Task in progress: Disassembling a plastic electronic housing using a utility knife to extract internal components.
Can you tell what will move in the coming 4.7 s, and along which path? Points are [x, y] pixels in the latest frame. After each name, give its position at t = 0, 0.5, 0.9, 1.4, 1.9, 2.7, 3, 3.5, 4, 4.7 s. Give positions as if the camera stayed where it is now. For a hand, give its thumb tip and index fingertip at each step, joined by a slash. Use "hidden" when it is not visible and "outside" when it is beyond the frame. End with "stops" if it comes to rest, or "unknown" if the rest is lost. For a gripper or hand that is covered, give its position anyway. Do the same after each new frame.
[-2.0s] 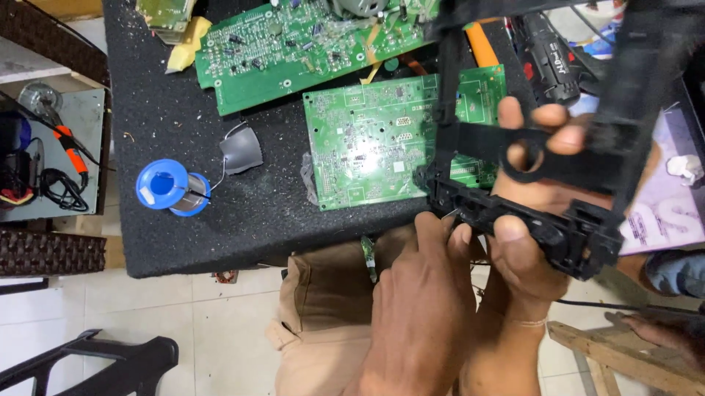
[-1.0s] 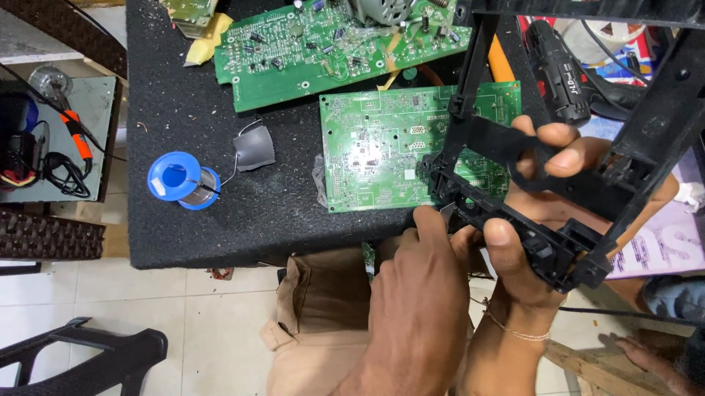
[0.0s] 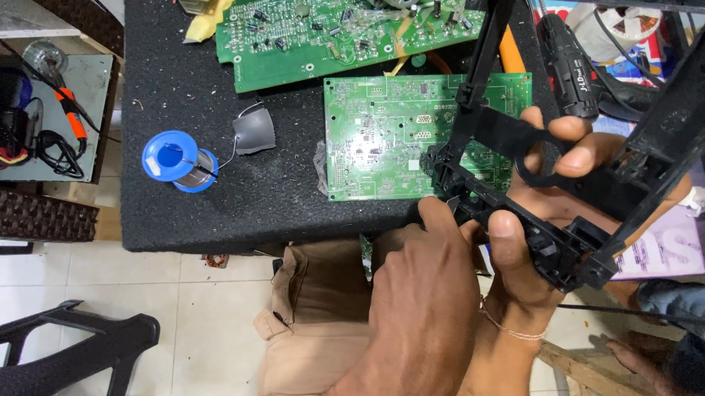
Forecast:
black plastic housing frame: [575, 185] [567, 175] [568, 173] [568, 173] [572, 168] [583, 168] [579, 167] [563, 167] [560, 165] [580, 161]
red-handled utility knife: [453, 208] [456, 209] [455, 212] [454, 217] [457, 216] [457, 224] [458, 220] [454, 215] [455, 212] [458, 218]
left hand: [480, 223]/[443, 236] [480, 225]/[447, 239] [474, 222]/[443, 239] [473, 225]/[449, 243] [492, 247]/[467, 247] [496, 238]/[455, 249] [488, 241]/[451, 246] [493, 243]/[457, 244] [500, 244]/[461, 248] [481, 232]/[465, 237]
right hand: [508, 217]/[619, 157] [508, 213]/[586, 169] [514, 208]/[599, 167] [514, 210]/[607, 166] [513, 206]/[625, 163] [519, 207]/[632, 151] [541, 211]/[686, 140] [515, 212]/[616, 167] [513, 203]/[608, 160] [505, 171]/[636, 105]

